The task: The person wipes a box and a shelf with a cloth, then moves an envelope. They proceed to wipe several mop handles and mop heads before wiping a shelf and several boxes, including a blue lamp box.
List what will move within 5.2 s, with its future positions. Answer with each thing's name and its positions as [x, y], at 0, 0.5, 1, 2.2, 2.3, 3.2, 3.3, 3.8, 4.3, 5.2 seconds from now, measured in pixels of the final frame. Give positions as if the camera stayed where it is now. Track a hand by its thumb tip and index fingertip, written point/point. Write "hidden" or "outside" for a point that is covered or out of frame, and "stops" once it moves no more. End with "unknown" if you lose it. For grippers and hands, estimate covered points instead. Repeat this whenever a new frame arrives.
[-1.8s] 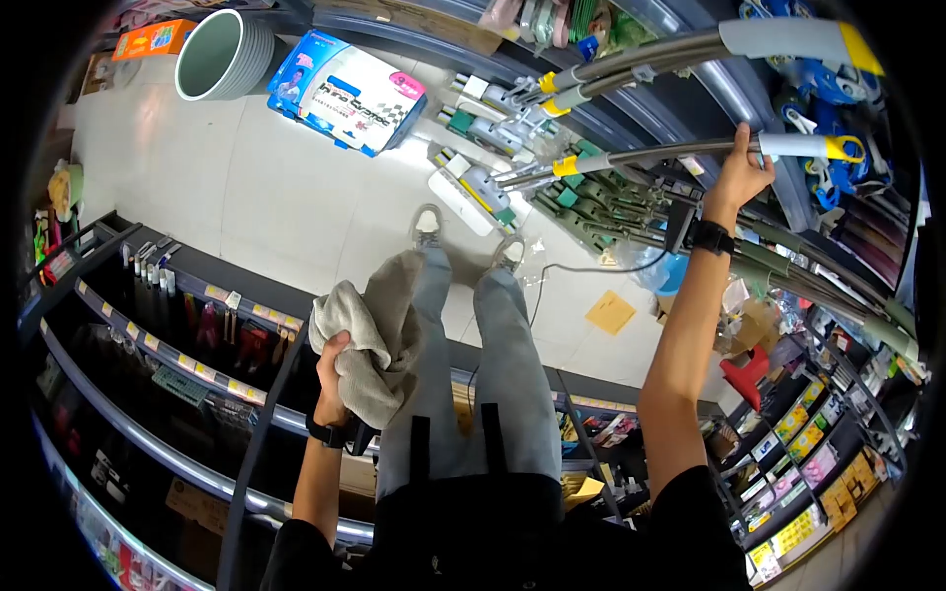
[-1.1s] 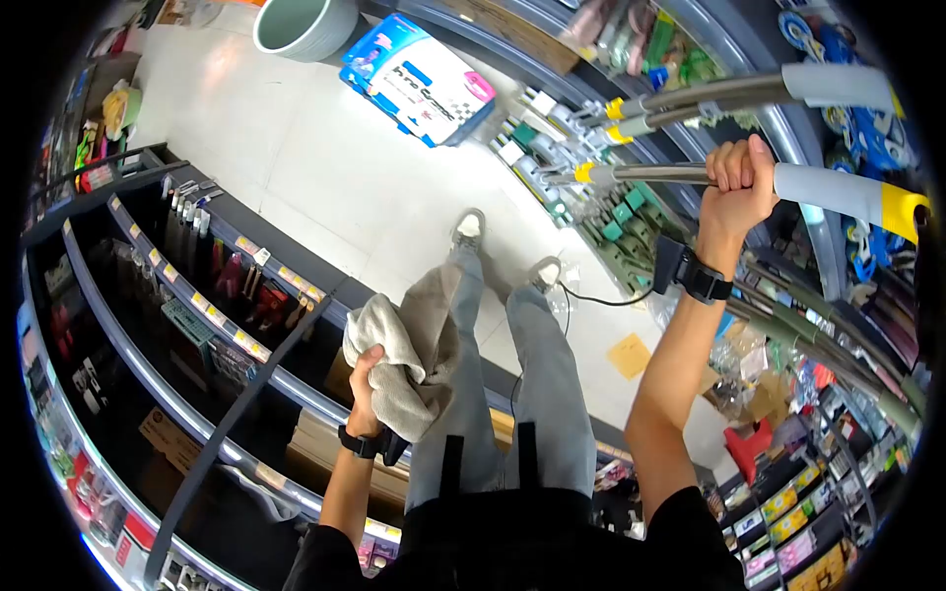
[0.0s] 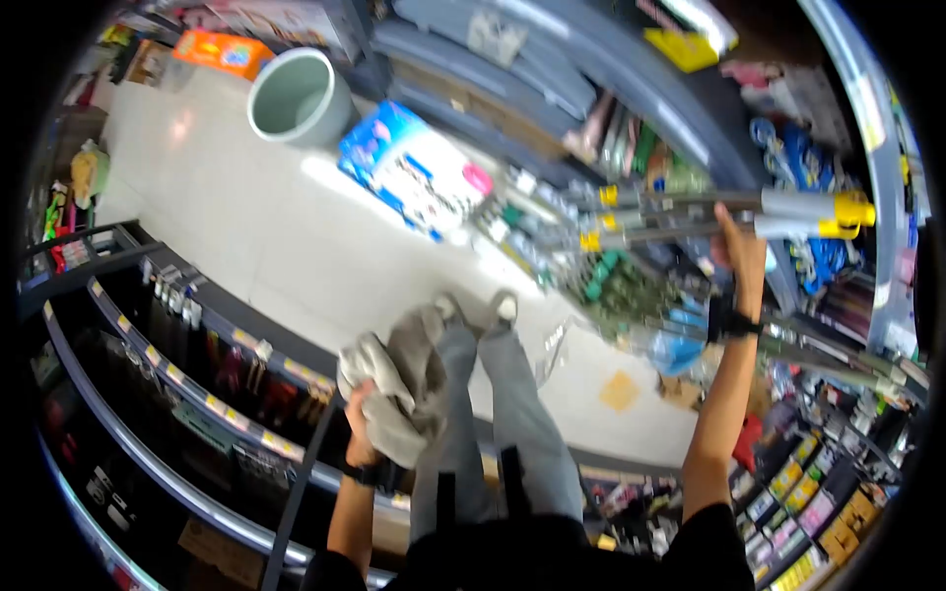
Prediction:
grey cleaning cloth: [396, 384] [538, 69] outside [321, 10] [321, 8] outside outside outside outside outside
blue LED lamp box: hidden outside outside outside outside [663, 143] [652, 156] [624, 217] [576, 195] [600, 232]
left hand: [361, 377]/[378, 360] [579, 135]/[525, 36] outside [329, 29]/[299, 10] [324, 23]/[295, 7] outside outside outside outside outside
right hand: [718, 201]/[724, 225] [643, 194]/[633, 187] [599, 138]/[589, 137] unknown

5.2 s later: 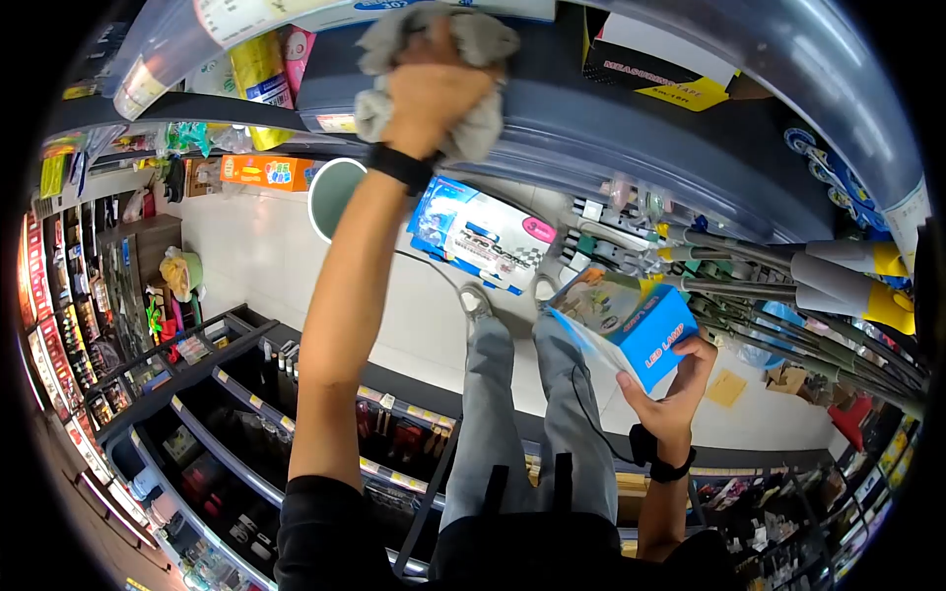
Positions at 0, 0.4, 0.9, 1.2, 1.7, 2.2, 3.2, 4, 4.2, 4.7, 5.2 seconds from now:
grey cleaning cloth: [439, 74] [524, 84] [414, 91] [414, 73] [602, 168] [531, 149] [365, 127] [599, 241] [605, 268] [407, 349] [431, 383]
blue LED lamp box: [624, 324] [723, 279] [666, 257] [678, 239] [649, 229] [611, 218] [656, 311] [643, 282] [594, 253] [423, 171] [315, 51]
left hand: [491, 66]/[449, 15] [621, 101]/[579, 42] [454, 63]/[403, 13] [461, 61]/[422, 23] [609, 261]/[593, 116] [602, 189]/[496, 83] [384, 108]/[335, 52] [604, 333]/[602, 254] [605, 352]/[609, 308] [413, 383]/[402, 364] [443, 415]/[417, 386]
right hand: [622, 371]/[676, 343] [713, 321]/[776, 308] [693, 289]/[771, 263] [670, 283]/[743, 245] [607, 262]/[704, 182] [584, 244]/[672, 142] [650, 359]/[756, 307] [617, 307]/[675, 251] [600, 334]/[666, 265] [495, 192]/[627, 50] [323, 70]/outside

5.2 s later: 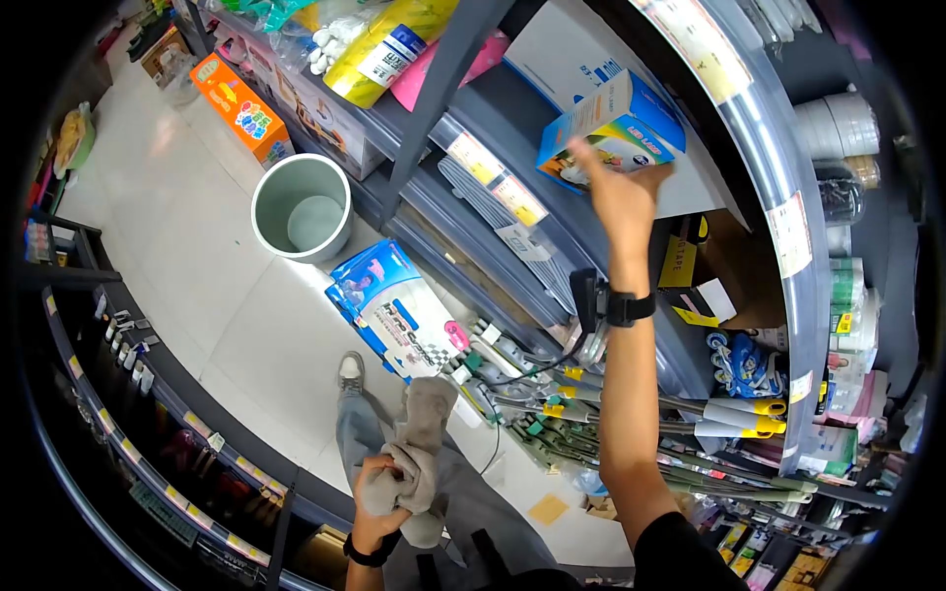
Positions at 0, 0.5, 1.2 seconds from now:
grey cleaning cloth: [414, 462] [388, 441] [473, 444]
blue LED lamp box: [612, 136] [549, 85] [549, 85]
left hand: [420, 498]/[397, 463] [394, 473]/[376, 434] [466, 476]/[464, 435]
right hand: [576, 138]/[646, 140] [547, 146]/[595, 138] [669, 277]/[722, 326]

